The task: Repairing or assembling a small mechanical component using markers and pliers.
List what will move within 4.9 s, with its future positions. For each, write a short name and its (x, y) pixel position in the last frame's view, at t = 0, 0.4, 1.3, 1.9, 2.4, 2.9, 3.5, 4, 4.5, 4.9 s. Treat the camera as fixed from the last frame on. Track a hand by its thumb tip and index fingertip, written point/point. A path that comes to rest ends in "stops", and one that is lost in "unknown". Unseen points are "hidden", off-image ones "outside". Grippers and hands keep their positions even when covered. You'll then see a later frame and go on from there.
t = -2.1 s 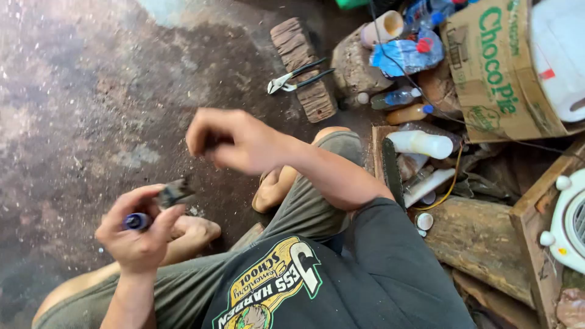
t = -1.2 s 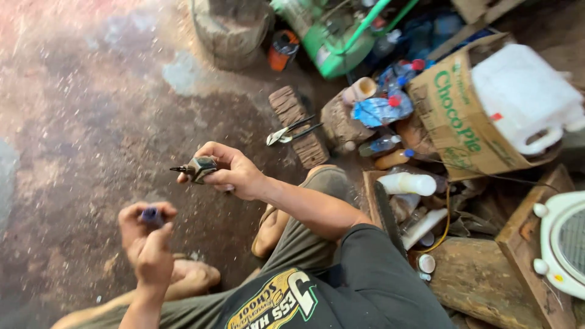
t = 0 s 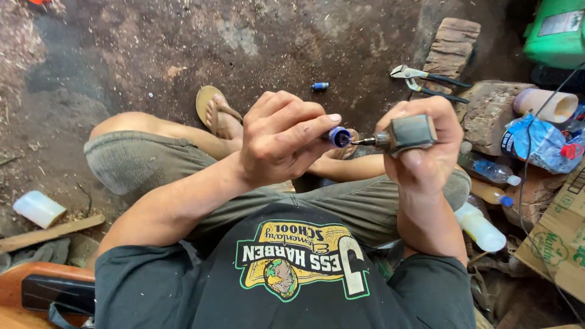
small dark ink bottle with nozzle: (408, 133) (404, 140) (399, 151) (401, 152) (401, 154) (397, 155) (392, 158) (403, 155) (408, 156) (415, 158)
right hand: (411, 158)/(404, 121) (399, 162)/(411, 125) (384, 165)/(415, 139) (383, 163)/(416, 140) (383, 162)/(420, 137) (376, 161)/(408, 143) (375, 163)/(409, 136) (381, 164)/(420, 142) (389, 172)/(420, 137) (396, 181)/(410, 157)

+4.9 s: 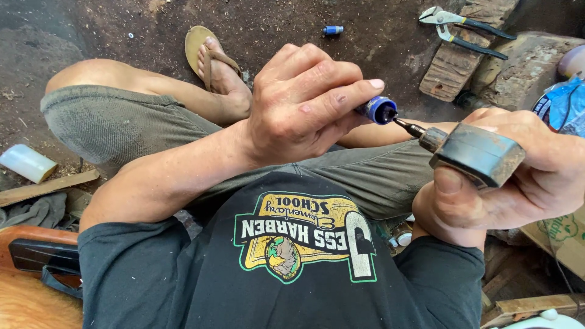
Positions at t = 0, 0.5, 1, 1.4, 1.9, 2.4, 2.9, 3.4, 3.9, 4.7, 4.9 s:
small dark ink bottle with nozzle: (474, 154) (476, 155) (473, 156) (467, 148) (483, 145) (482, 146) (486, 147) (481, 142) (479, 140) (486, 146) (484, 146)
right hand: (442, 180)/(466, 151) (443, 180)/(462, 150) (442, 175)/(463, 147) (432, 165)/(462, 138) (444, 164)/(482, 125) (446, 163)/(480, 130) (451, 162)/(480, 133) (439, 160)/(471, 133) (445, 154)/(486, 125) (451, 164)/(482, 135) (451, 161)/(488, 133)

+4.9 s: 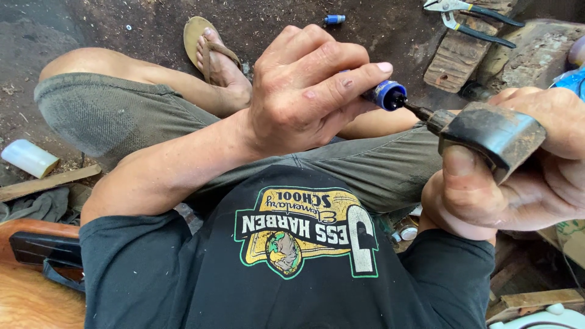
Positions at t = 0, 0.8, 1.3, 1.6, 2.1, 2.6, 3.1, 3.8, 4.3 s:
blue marker barrel: (388, 95) (391, 95) (389, 94) (389, 94) (385, 96) (369, 62) (305, 20) outside outside
blue marker cap: (335, 19) (335, 19) (335, 19) (335, 19) (335, 19) (335, 19) (335, 19) outside hidden
small dark ink bottle with nozzle: (489, 137) (487, 134) (475, 129) (483, 126) (494, 104) outside (314, 12) stops
left hand: (372, 100)/(390, 65) (373, 99)/(394, 66) (372, 101)/(392, 67) (373, 100)/(392, 65) (370, 106)/(387, 67) (377, 83)/(366, 32) (317, 48)/outside (315, 13)/outside outside
right hand: (455, 151)/(494, 121) (449, 155)/(485, 128) (438, 154)/(473, 115) (447, 152)/(473, 119) (469, 135)/(499, 97) (451, 19)/outside (312, 19)/(319, 7) (350, 27)/(356, 15) unknown

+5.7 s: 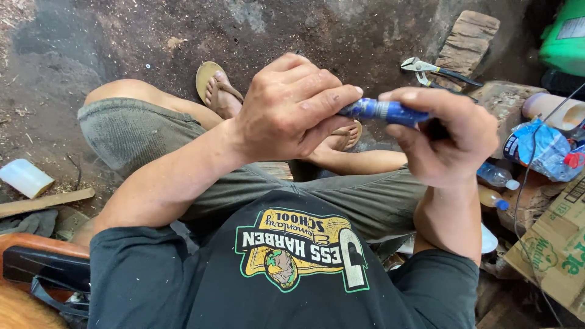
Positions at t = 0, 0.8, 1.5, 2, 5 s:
blue marker barrel: (352, 107) (345, 129) (336, 130) (342, 125) hidden
blue marker cap: (405, 114) (373, 137) (340, 117) (339, 134) hidden
left hand: (347, 120)/(356, 92) (341, 138)/(346, 113) (336, 141)/(340, 111) (342, 135)/(342, 116) unknown
right hand: (393, 120)/(415, 95) (360, 140)/(378, 120) (360, 101)/(352, 96) (367, 83)/(358, 84) unknown

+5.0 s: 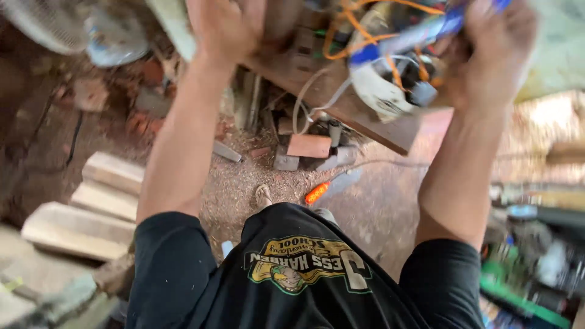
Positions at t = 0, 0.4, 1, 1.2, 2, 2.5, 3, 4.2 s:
blue marker barrel: (402, 42) (435, 136) (428, 228) (424, 251) (478, 297) (455, 263) (431, 268) (432, 269)
blue marker cap: (462, 16) (504, 128) (440, 236) (433, 259) (480, 310) (464, 266) (439, 273) (468, 289)
right hand: (482, 4)/(469, 28) (499, 132)/(484, 125) (431, 238)/(436, 227) (429, 261)/(431, 253) (478, 314)/(480, 311) (464, 272)/(465, 262) (438, 277)/(439, 266) (463, 293)/(469, 285)

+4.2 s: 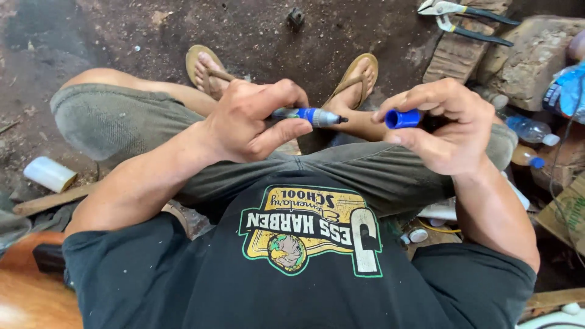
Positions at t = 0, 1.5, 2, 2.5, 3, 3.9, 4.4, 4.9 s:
blue marker barrel: (297, 115) (281, 60) (295, 33) (309, 12) (309, 28) (296, 125) (322, 142) (321, 143)
blue marker cap: (403, 119) (315, 41) (318, 15) outside outside (340, 114) (377, 130) (372, 136)
black-handled pliers: (457, 17) (457, 17) (457, 17) (515, 12) outside (325, 162) (294, 162) (298, 142)
left hand: (307, 128)/(301, 109) (296, 70)/(295, 50) (306, 38)/(302, 20) (322, 17)/outside (326, 39)/(320, 5) (309, 138)/(310, 106) (323, 156)/(338, 121) (320, 158)/(336, 123)

